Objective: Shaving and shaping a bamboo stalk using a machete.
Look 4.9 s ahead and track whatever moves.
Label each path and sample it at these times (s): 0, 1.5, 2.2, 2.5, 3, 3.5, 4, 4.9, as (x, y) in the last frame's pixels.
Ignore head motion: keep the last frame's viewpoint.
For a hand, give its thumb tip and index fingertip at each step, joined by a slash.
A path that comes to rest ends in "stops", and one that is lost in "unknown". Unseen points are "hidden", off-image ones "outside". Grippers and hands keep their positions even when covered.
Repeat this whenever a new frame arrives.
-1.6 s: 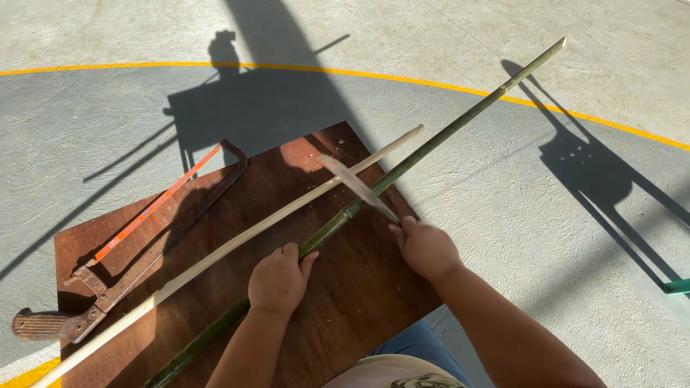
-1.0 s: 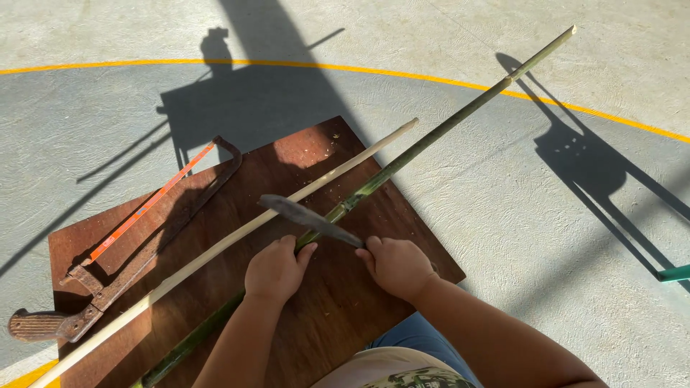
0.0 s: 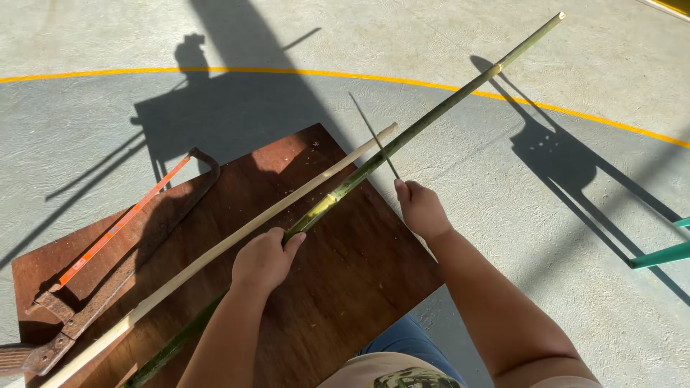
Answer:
green bamboo stalk: (331, 199) (325, 166) (317, 162) (320, 165) (312, 180) (301, 190) (292, 182) (298, 187)
machete: (383, 151) (313, 164) (306, 186) (320, 162) (364, 146) (316, 190) (246, 240) (266, 224)
left hand: (299, 233)/(281, 250) (265, 239)/(234, 248) (264, 232)/(234, 248) (268, 237)/(237, 250) (254, 251)/(225, 267) (246, 270)/(226, 273) (244, 260)/(216, 269) (248, 266)/(220, 277)
right hand: (394, 185)/(396, 202) (333, 208)/(350, 212) (347, 198)/(364, 207) (341, 206)/(357, 210) (385, 183)/(392, 191) (345, 215)/(362, 225) (286, 259)/(308, 257) (317, 214)/(339, 223)

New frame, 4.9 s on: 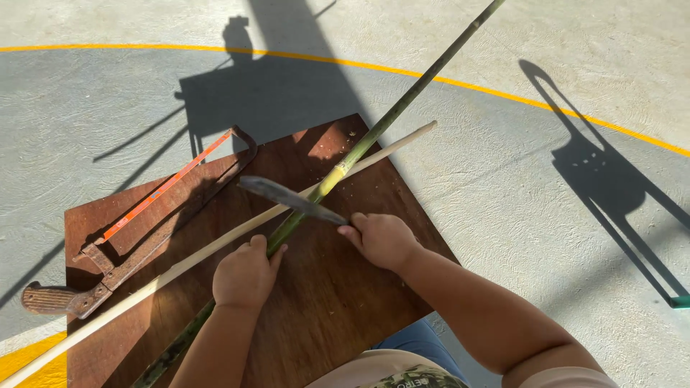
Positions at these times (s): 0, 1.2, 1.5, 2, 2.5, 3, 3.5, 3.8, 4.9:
green bamboo stalk: (337, 174) (340, 175) (326, 164) (335, 169) (334, 164) (331, 167) (327, 173) (345, 170) (353, 197)
machete: (305, 206) (394, 131) (364, 147) (274, 222) (277, 216) (366, 119) (425, 103) (414, 103) (423, 114)
left hand: (285, 245)/(259, 252) (285, 250)/(258, 256) (267, 234)/(254, 245) (279, 248)/(257, 251) (278, 246)/(255, 247) (274, 244)/(252, 244) (276, 246)/(254, 252) (285, 250)/(263, 250) (290, 274)/(257, 289)
right hand: (354, 200)/(375, 212) (405, 166)/(414, 180) (393, 179)/(403, 188) (318, 241)/(340, 241) (326, 228)/(347, 223) (374, 159)/(389, 175) (409, 125)/(409, 148) (358, 140)/(375, 147) (404, 153)/(401, 171)

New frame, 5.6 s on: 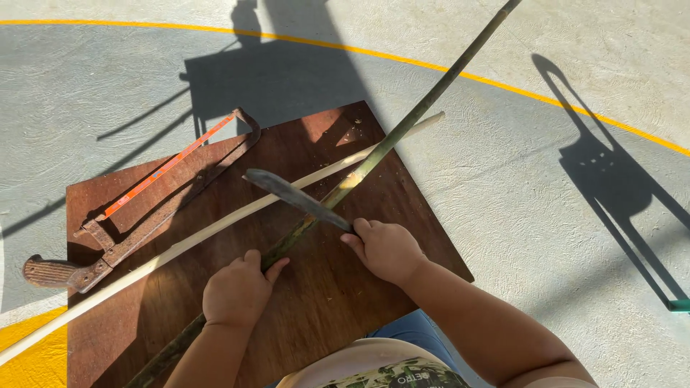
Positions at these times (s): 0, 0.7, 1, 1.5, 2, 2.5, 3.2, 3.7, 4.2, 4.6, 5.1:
green bamboo stalk: (351, 181) (341, 163) (338, 158) (329, 144) (323, 160) (324, 155) (335, 152) (318, 138) (297, 134) (307, 141) (304, 125)
machete: (310, 206) (382, 111) (359, 133) (395, 90) (325, 147) (328, 133) (402, 94) (363, 84) (272, 147) (292, 121) (241, 205)
left hand: (284, 261)/(251, 271) (274, 251)/(240, 265) (270, 252)/(236, 266) (263, 245)/(228, 258) (267, 241)/(235, 256) (267, 245)/(233, 253) (269, 242)/(236, 244) (243, 246)/(225, 250) (229, 253)/(220, 247) (234, 247)/(225, 238) (234, 238)/(223, 225)
right hand: (345, 238)/(363, 236) (392, 154)/(404, 166) (373, 179)/(385, 183) (409, 134)/(415, 149) (358, 174)/(375, 183) (356, 180)/(371, 186) (353, 108)/(367, 112) (357, 137)/(361, 137) (315, 180)/(335, 176) (318, 163)/(341, 163) (304, 191)/(329, 184)

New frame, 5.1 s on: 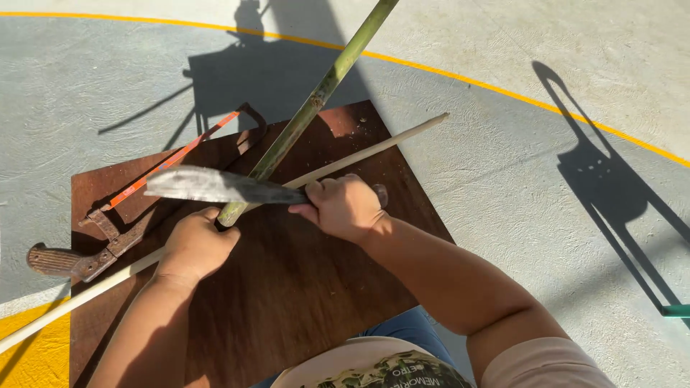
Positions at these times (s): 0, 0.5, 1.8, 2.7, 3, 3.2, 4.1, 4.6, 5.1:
green bamboo stalk: (307, 112) (304, 105) (312, 113) (320, 132) (314, 145) (316, 135) (323, 145) (318, 129) (297, 120)
machete: (243, 190) (298, 81) (344, 85) (478, 54) (325, 133) (277, 183) (309, 150) (370, 73) (317, 124)
left hand: (235, 224)/(224, 211) (237, 213)/(226, 210) (233, 233)/(226, 223) (241, 240)/(228, 231) (241, 239)/(224, 238) (236, 240)/(221, 236) (245, 248)/(229, 249) (237, 240)/(222, 238) (222, 233)/(216, 223)
right hand: (306, 178)/(331, 171) (330, 132)/(356, 131) (367, 127)/(384, 137) (467, 71)/(454, 96) (356, 169)/(371, 174) (317, 208)/(336, 205) (348, 164)/(361, 167) (384, 122)/(389, 133) (351, 167)/(365, 173)

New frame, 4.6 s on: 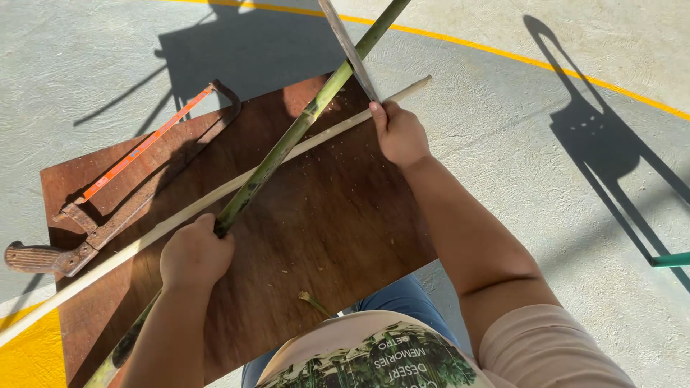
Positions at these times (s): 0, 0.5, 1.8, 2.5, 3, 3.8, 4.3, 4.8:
green bamboo stalk: (304, 120) (282, 111) (277, 103) (308, 136) (310, 171) (362, 189) (363, 197) (364, 190)
machete: (354, 59) (301, 114) (341, 40) (380, 74) (344, 87) (440, 112) (450, 107) (511, 69)
left hand: (228, 237)/(214, 235) (212, 230)/(206, 220) (210, 233)/(200, 226) (233, 251)/(213, 244) (250, 261)/(234, 252) (304, 281)/(284, 241) unknown
right hand: (370, 109)/(377, 120) (339, 157)/(353, 162) (341, 111)/(362, 118) (349, 139)/(368, 147) (315, 154)/(331, 160) (385, 148)/(402, 152) (399, 140)/(413, 145) (456, 92)/(468, 100)

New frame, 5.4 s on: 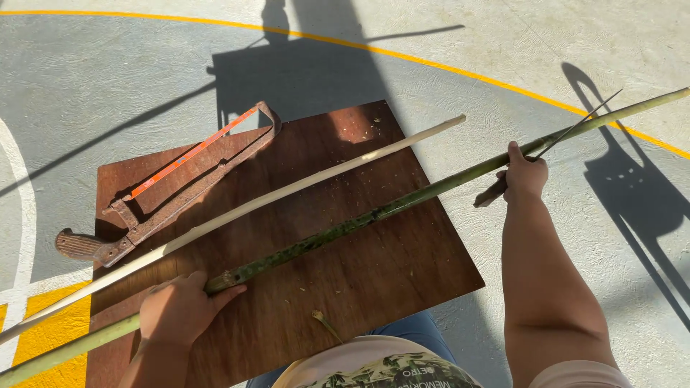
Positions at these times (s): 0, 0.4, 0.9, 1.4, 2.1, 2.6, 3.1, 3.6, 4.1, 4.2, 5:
green bamboo stalk: (361, 221) (384, 196) (362, 176) (362, 184) (374, 190) (383, 183) (387, 186) (385, 170) (369, 142) (371, 145) (377, 150)
machete: (561, 137) (419, 163) (439, 147) (411, 145) (465, 129) (367, 179) (322, 229) (356, 192) (432, 113) (380, 152) (380, 156)
left hand: (243, 288)/(201, 293) (271, 268)/(228, 272) (297, 232)/(263, 239) (308, 238)/(295, 234) (307, 269)/(284, 232) (297, 257)/(271, 262) (303, 259)/(276, 267) (285, 256)/(256, 261) (283, 237)/(256, 244) (284, 237)/(258, 248) (283, 245)/(260, 252)
right hand: (514, 142)/(517, 155) (436, 201)/(448, 210) (441, 189)/(453, 204) (426, 183)/(436, 198) (410, 157)/(428, 161) (388, 214)/(408, 219) (353, 255)/(373, 250) (385, 216)/(399, 204) (429, 158)/(443, 168) (400, 184)/(416, 187) (403, 189)/(417, 189)

